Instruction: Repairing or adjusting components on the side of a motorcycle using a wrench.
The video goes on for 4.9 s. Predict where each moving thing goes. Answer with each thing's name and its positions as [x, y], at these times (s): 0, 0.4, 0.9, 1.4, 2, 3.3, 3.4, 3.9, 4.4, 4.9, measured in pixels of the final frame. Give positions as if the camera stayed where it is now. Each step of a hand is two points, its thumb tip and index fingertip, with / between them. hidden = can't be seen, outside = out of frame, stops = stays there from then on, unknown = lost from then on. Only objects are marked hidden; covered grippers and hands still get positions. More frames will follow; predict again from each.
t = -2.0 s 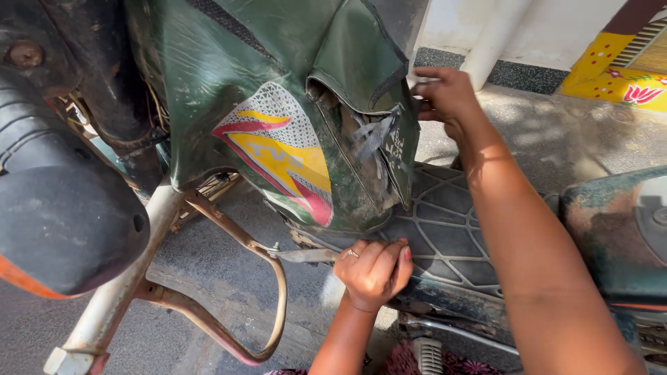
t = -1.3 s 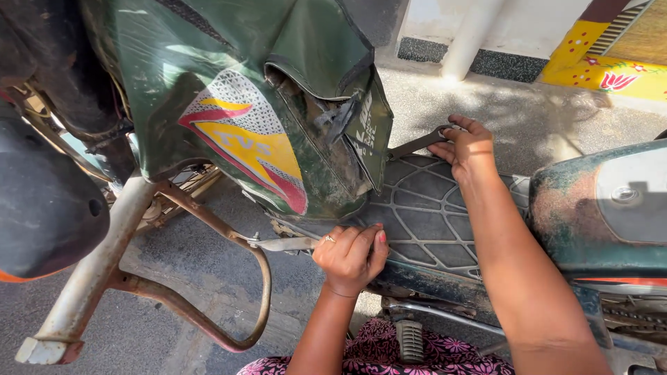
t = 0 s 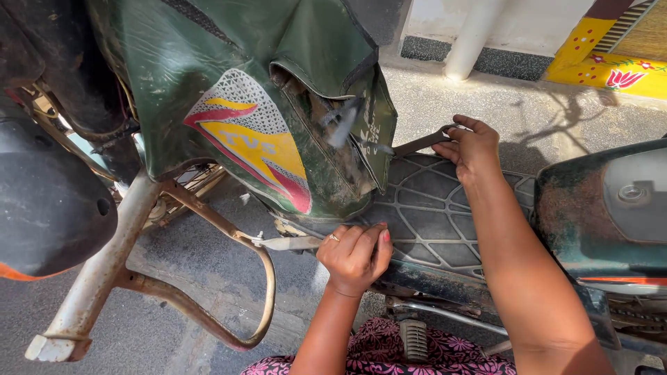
right hand: [451, 130]/[454, 119] [451, 131]/[452, 120] [447, 131]/[449, 118] [447, 131]/[449, 120] [371, 91]/[366, 79] [454, 131]/[451, 120] [451, 131]/[449, 121] [447, 132]/[446, 124] [449, 130]/[446, 123] [454, 129]/[452, 122]

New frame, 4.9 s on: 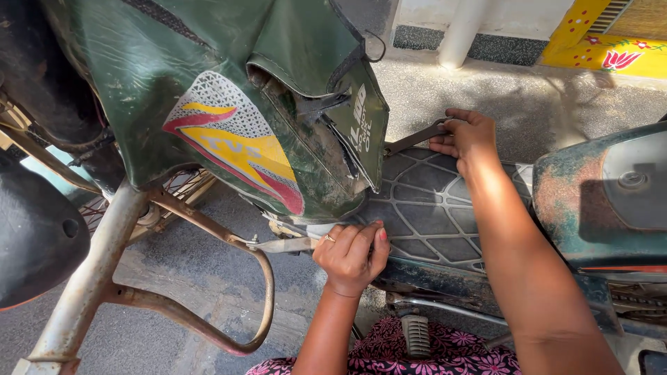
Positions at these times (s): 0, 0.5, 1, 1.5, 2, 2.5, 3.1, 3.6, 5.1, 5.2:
dark flat strap-like wrench: [415, 139] [416, 139] [414, 138] [399, 119] [411, 124] [421, 128] [415, 136] stops
right hand: [448, 120]/[446, 112] [449, 122]/[446, 112] [445, 122]/[443, 112] [411, 94]/[405, 86] [369, 69]/[367, 58] [454, 117]/[449, 103] [446, 121]/[443, 106] [435, 114]/[436, 101] [444, 117]/[445, 105] [443, 118]/[444, 104]

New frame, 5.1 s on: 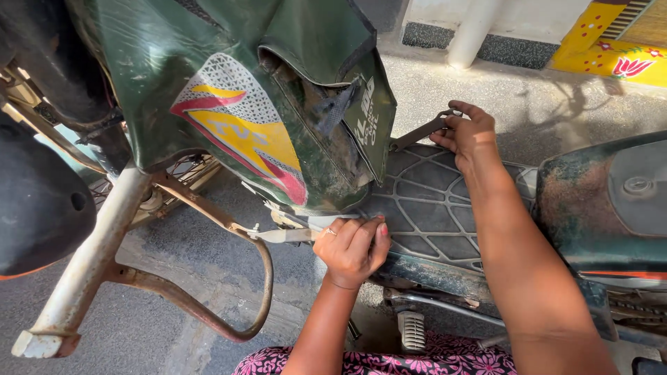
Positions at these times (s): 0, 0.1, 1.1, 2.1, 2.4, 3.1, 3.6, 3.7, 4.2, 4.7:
dark flat strap-like wrench: [420, 132] [420, 133] [419, 132] [418, 133] [418, 128] [418, 115] [418, 133] stops
right hand: [448, 119]/[449, 106] [446, 119]/[448, 106] [445, 119]/[447, 106] [443, 116]/[443, 105] [391, 93]/[385, 74] [445, 92]/[442, 77] [451, 120]/[448, 107] [449, 120]/[446, 107] [446, 118]/[444, 107] [443, 113]/[447, 102]

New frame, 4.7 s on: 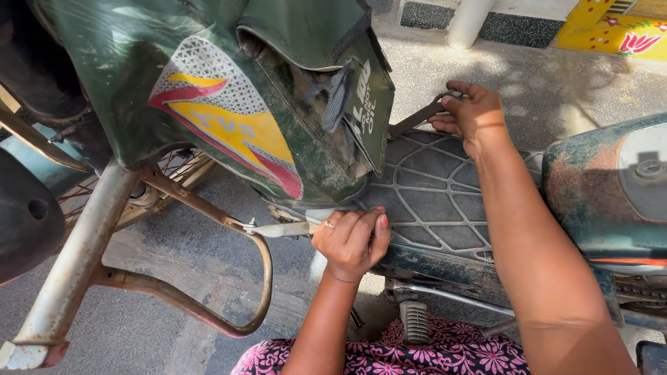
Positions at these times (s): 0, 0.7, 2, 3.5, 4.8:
right hand: [445, 99]/[448, 87] [435, 87]/[433, 74] [454, 94]/[453, 90] [397, 65]/[393, 59] [451, 92]/[453, 87]

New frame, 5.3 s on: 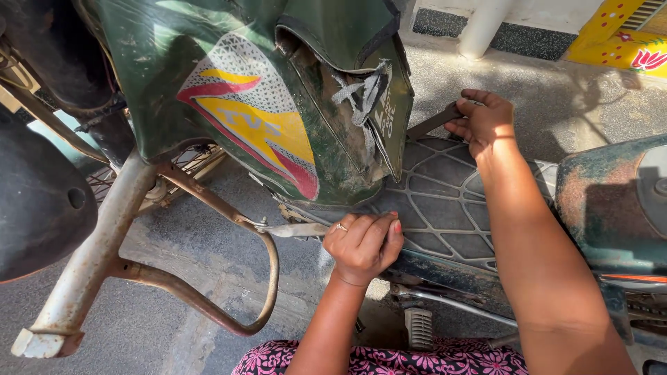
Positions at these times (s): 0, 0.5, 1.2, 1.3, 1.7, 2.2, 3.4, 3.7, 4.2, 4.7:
dark flat strap-like wrench: [434, 122] [433, 123] [433, 123] [433, 123] [432, 124] [434, 124] [428, 126] [426, 123] [424, 119] [422, 115]
right hand: [461, 99]/[462, 94] [460, 98]/[462, 94] [462, 99]/[464, 94] [462, 100]/[463, 94] [462, 101]/[463, 94] [465, 103]/[463, 96] [446, 85]/[449, 102] [400, 73]/[398, 81] [405, 75]/[397, 77] [432, 78]/[428, 86]

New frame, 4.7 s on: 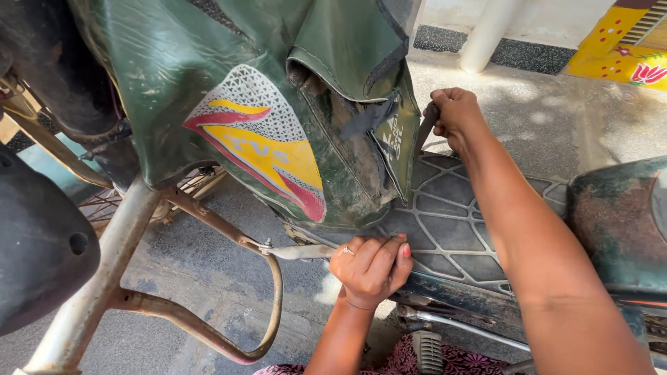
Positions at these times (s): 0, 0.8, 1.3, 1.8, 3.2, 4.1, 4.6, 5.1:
right hand: [435, 91]/[431, 99] [438, 94]/[433, 102] [440, 96]/[436, 102] [442, 96]/[439, 103] [452, 93]/[447, 99] [450, 102]/[441, 103] [449, 99]/[442, 102] [454, 97]/[447, 98]

